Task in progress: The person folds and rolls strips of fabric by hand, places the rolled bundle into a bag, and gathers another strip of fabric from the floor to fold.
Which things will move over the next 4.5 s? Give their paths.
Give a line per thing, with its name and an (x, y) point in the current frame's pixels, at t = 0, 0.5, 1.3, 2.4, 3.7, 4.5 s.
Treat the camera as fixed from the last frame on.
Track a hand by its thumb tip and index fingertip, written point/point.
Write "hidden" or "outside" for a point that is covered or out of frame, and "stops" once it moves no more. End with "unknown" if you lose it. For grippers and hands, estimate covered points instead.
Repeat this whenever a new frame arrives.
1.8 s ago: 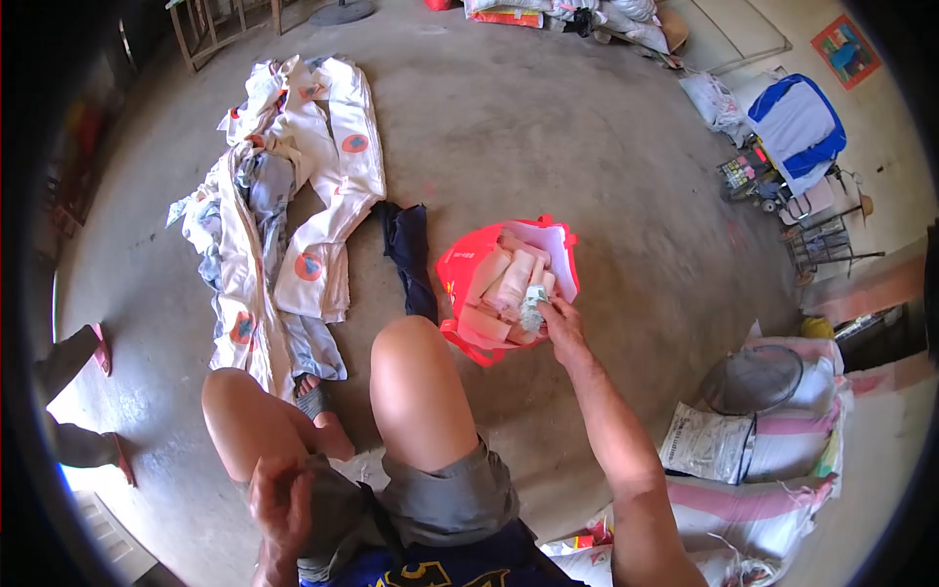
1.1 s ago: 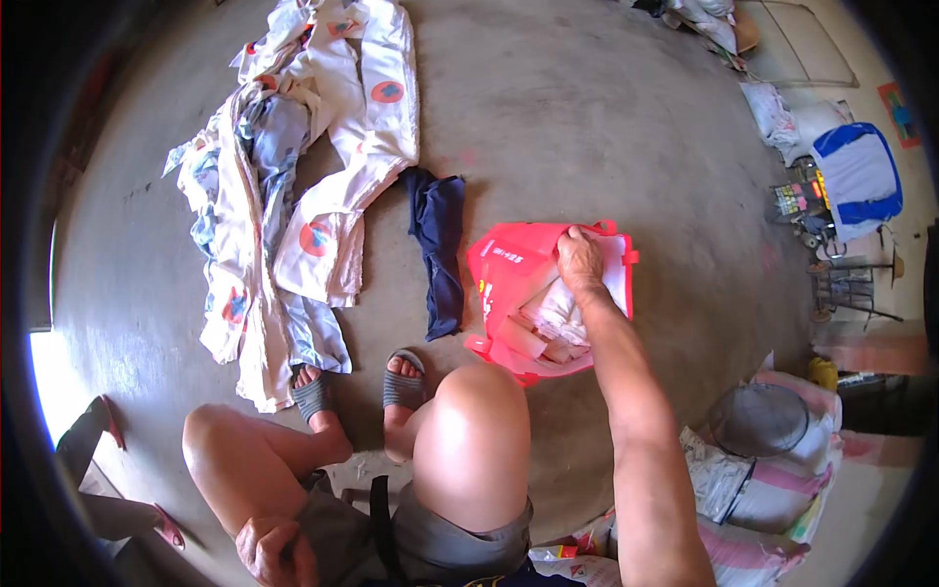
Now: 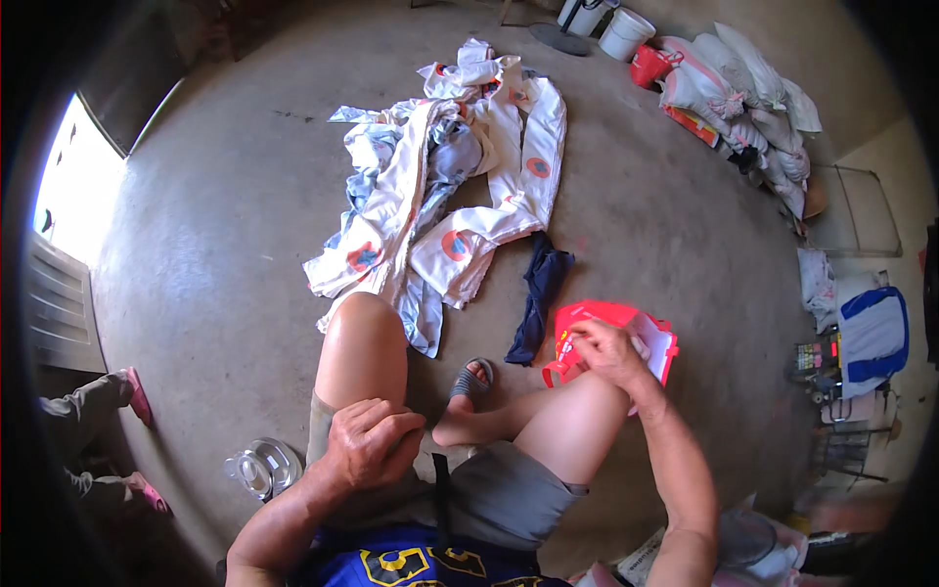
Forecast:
white fabric strip with orange circles: (519, 213) (519, 213) (519, 213) (512, 217) (512, 227) (506, 233)
left hand: (415, 432)/(419, 421) (357, 409)/(355, 399) (397, 300)/(394, 290) (439, 274)/(435, 257) (437, 299)/(436, 306) (431, 338)/(435, 319)
right hand: (575, 339)/(572, 330) (467, 425)/(463, 415) (493, 378)/(486, 369) (472, 381)/(458, 362) (475, 386)/(464, 371) (467, 390)/(457, 374)

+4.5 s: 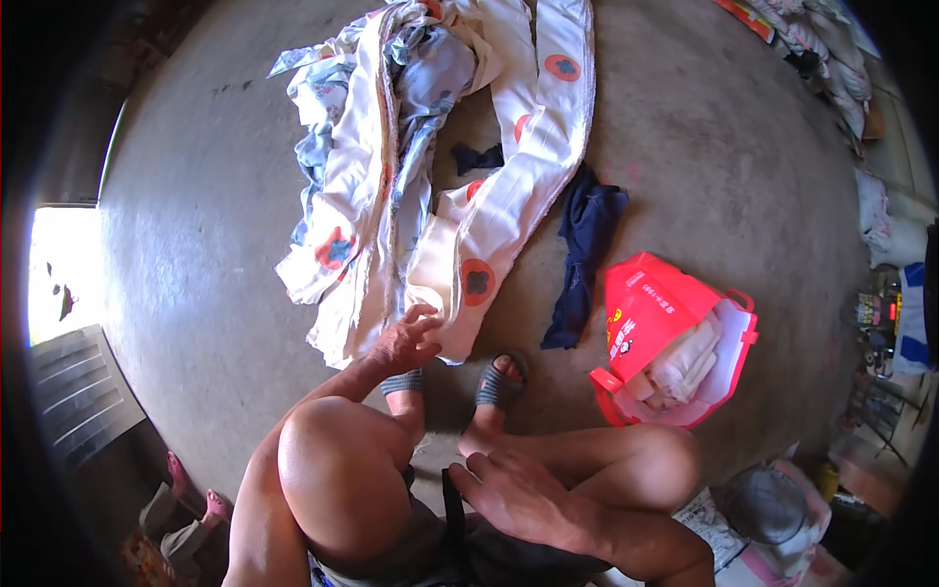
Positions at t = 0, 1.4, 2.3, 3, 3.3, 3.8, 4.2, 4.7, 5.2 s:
white fabric strip with orange circles: (525, 183) (570, 233) (606, 423) (536, 365) (526, 458) (529, 453) (507, 453) (505, 275) (514, 39)
left hand: (436, 356)/(440, 324) (476, 272)/(486, 260) (475, 505)/(477, 469) (443, 487)/(439, 463) (448, 575)/(460, 555) outside outside (440, 537)/(448, 516) unknown
right hand: (473, 496)/(458, 472) (517, 387)/(561, 325) (534, 432)/(511, 394) (468, 450)/(467, 422) (489, 462)/(469, 441) (562, 436)/(553, 399) (521, 433)/(515, 422) (482, 363)/(482, 366) unknown

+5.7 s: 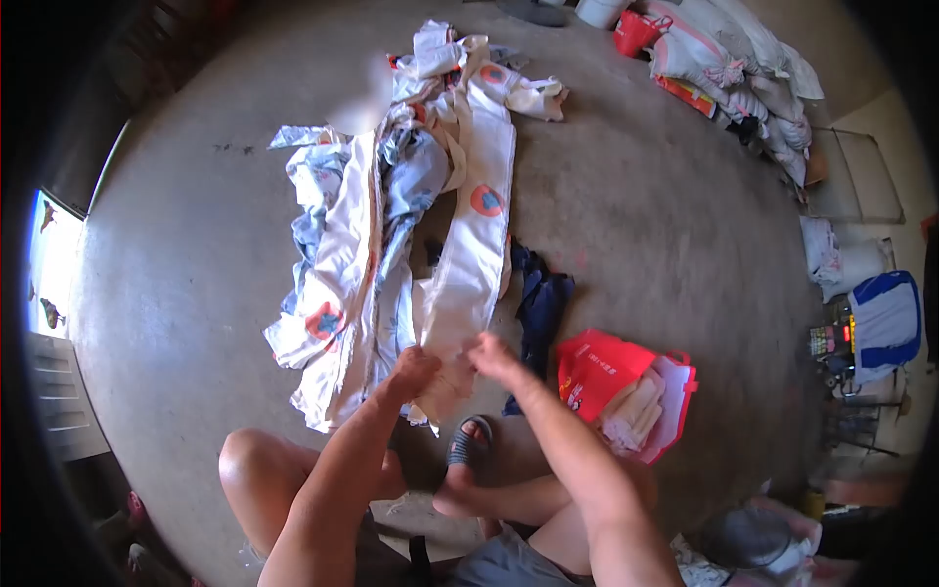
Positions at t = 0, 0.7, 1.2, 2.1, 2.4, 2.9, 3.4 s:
white fabric strip with orange circles: (477, 242) (466, 275) (467, 269) (466, 271) (459, 353) outside (497, 563)
left hand: (441, 363)/(443, 359) (423, 385)/(423, 385) (433, 384)/(435, 379) (424, 382)/(411, 357) (460, 449)/(429, 393) outside outside
right hand: (468, 352)/(470, 344) (435, 398)/(445, 369) (439, 378)/(441, 371) (486, 341)/(482, 335) (497, 464)/(488, 455) outside outside

